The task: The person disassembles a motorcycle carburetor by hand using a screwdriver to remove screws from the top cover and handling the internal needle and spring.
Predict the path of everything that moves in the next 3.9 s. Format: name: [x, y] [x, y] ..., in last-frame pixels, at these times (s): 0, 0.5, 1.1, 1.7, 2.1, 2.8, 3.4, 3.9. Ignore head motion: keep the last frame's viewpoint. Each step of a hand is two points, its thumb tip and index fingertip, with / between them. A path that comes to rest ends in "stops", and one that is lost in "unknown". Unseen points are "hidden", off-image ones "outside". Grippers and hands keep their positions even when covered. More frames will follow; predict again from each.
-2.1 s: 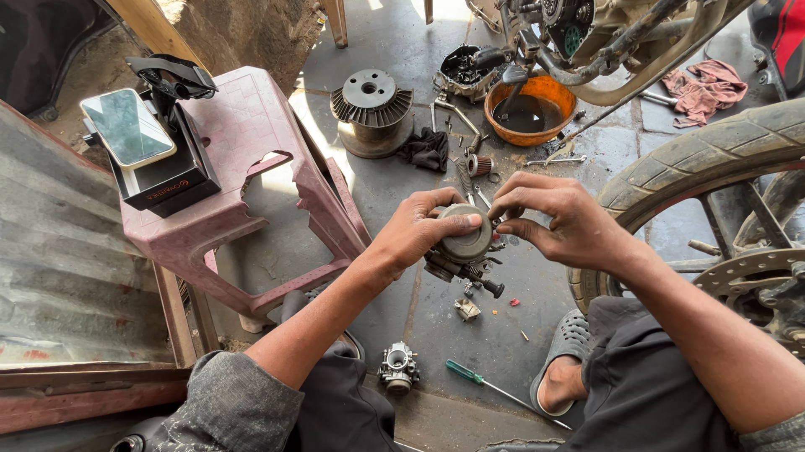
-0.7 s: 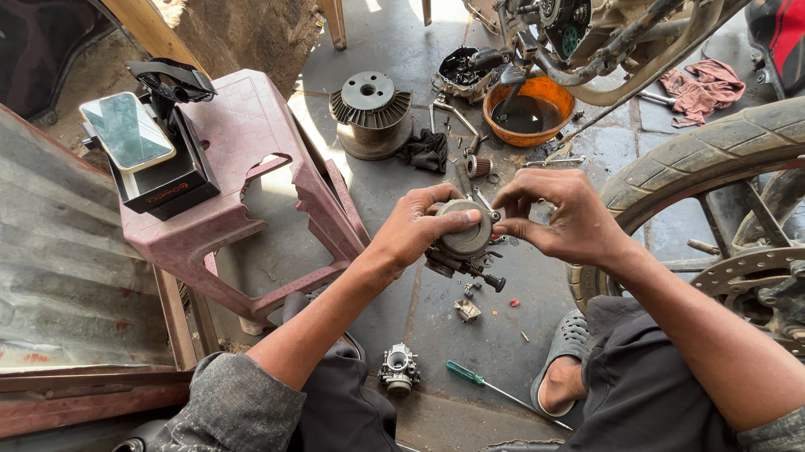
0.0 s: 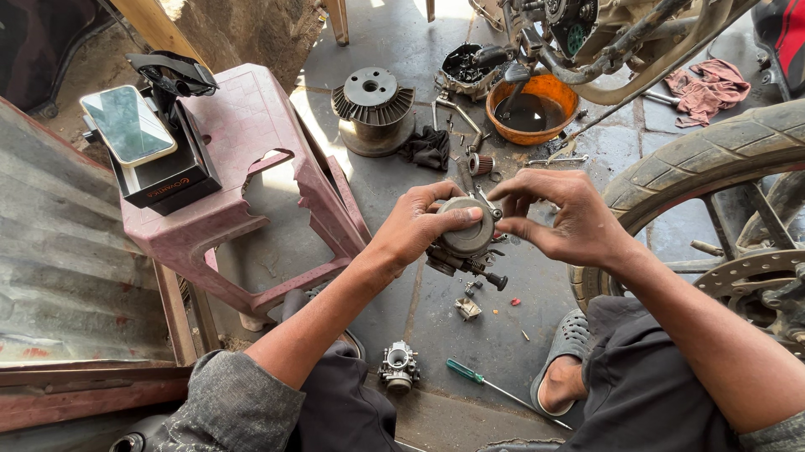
carburetor with round metal top cover: [463, 236] [461, 235] [464, 235] [462, 231] [459, 211] [484, 198] [504, 248] [508, 270]
left hand: [475, 213]/[473, 213] [475, 212]/[472, 213] [475, 211]/[473, 212] [474, 205]/[471, 208] [460, 182]/[461, 191] [472, 181]/[471, 171] [499, 332]/[520, 180] [520, 329]/[522, 216]
right hand: [500, 224]/[494, 202] [497, 227]/[494, 206] [499, 226]/[491, 202] [505, 211]/[491, 187] [487, 231]/[486, 162] [498, 197]/[491, 167] [558, 228]/[482, 199] [552, 246]/[472, 212]

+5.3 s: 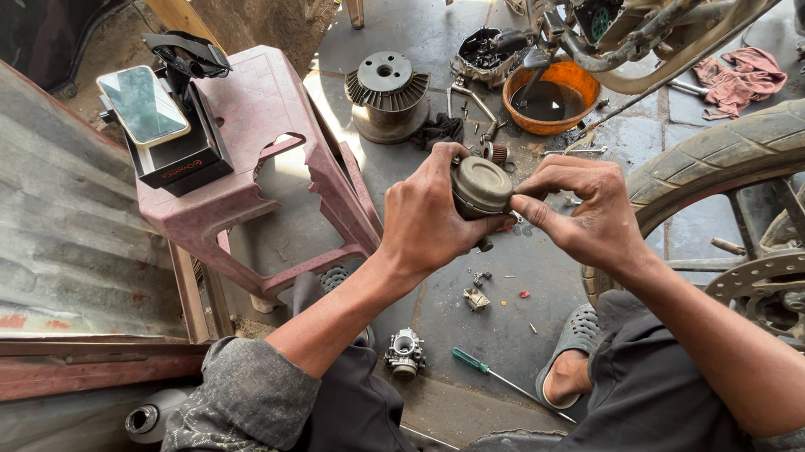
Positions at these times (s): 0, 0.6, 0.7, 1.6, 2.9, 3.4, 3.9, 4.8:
left hand: [512, 219]/[465, 153] [520, 214]/[466, 148] [513, 213]/[465, 147] [522, 207]/[495, 160] [514, 224]/[494, 173] stops
right hand: [517, 204]/[519, 197] [517, 200]/[519, 169] [512, 211]/[515, 161] [528, 190]/[524, 177] [512, 203]/[517, 195] stops

